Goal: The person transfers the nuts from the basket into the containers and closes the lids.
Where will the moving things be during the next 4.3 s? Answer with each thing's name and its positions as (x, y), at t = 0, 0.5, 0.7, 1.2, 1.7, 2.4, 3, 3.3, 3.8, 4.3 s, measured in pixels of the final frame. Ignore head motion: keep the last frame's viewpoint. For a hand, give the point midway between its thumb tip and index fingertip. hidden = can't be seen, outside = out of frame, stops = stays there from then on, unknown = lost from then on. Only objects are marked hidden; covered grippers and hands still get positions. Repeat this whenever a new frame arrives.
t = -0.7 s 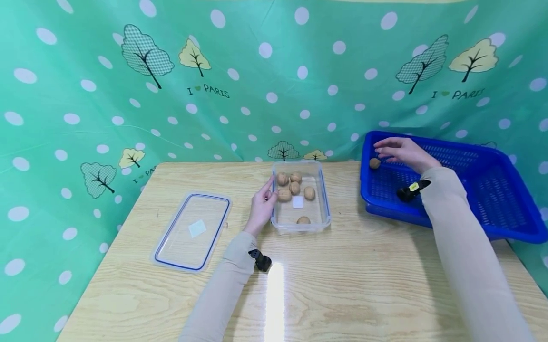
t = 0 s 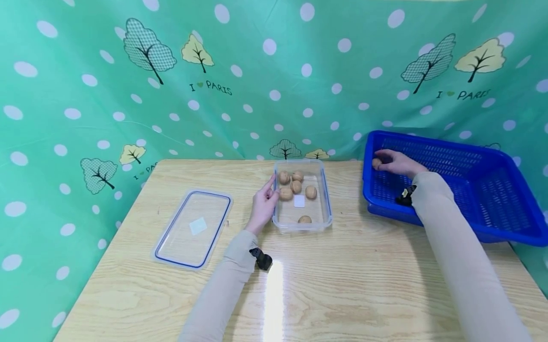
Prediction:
brown walnut: (377, 163) (376, 170) (376, 174) (377, 169) (381, 160) (374, 158) (355, 165) (342, 174) (323, 190) (315, 203)
right hand: (376, 160) (375, 169) (374, 174) (375, 166) (380, 158) (372, 156) (353, 164) (340, 173) (320, 190) (311, 202)

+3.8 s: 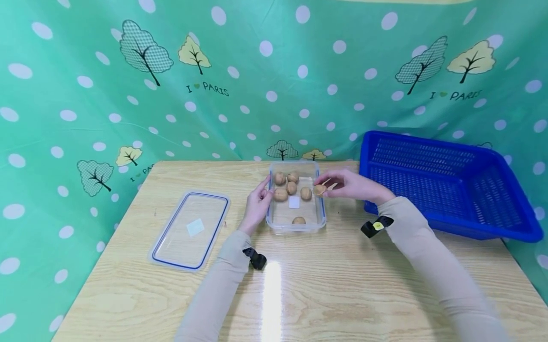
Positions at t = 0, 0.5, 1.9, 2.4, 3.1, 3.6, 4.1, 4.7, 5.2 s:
brown walnut: (320, 190) (312, 203) (310, 219) stops
left hand: (268, 183) (267, 183) (267, 182) (260, 184) (234, 191) (213, 195) (190, 198) (171, 205) (160, 212)
right hand: (317, 190) (308, 202) (304, 196) (294, 192) (264, 209) (245, 215) (230, 222) (219, 223) (214, 229)

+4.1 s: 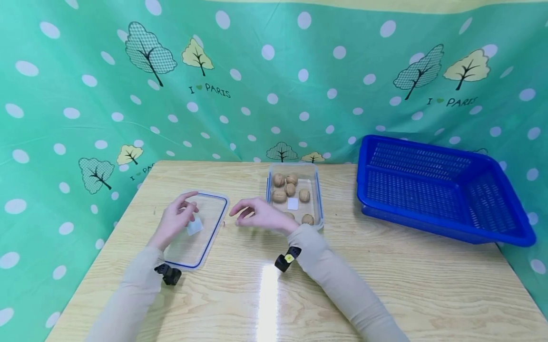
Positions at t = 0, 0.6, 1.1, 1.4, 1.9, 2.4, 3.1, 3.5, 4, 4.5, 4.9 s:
clear plastic lid with blue seal: (190, 230) (190, 230) (190, 230) (190, 229) (197, 226) (197, 224) (200, 220) (203, 216) (219, 209) (245, 202) (265, 198)
left hand: (190, 197) (171, 204) (159, 211) (162, 212) (166, 210) (166, 215) (168, 214) (172, 211) (186, 206) (211, 198) (229, 195)
right hand: (230, 221) (218, 223) (214, 228) (214, 229) (218, 224) (219, 220) (224, 215) (228, 210) (247, 204) (273, 198) (293, 194)

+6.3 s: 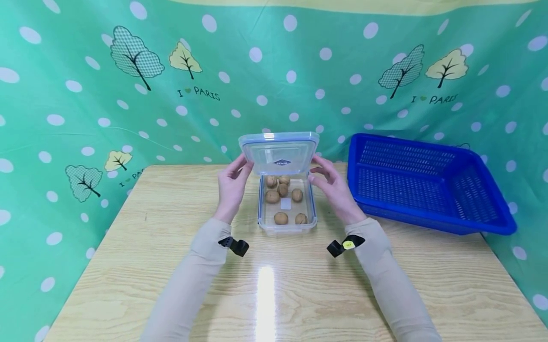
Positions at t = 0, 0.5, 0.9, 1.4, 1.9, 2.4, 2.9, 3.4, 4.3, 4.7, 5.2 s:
clear plastic lid with blue seal: (279, 153) (284, 154) (287, 164) (290, 173) (288, 182) (286, 188) (287, 190) stops
left hand: (245, 157) (251, 157) (254, 154) (258, 169) (257, 180) (258, 185) (260, 187) stops
right hand: (309, 164) (316, 160) (318, 161) (319, 167) (314, 177) (309, 184) (311, 185) (309, 188) (311, 187) (315, 186) (309, 189)

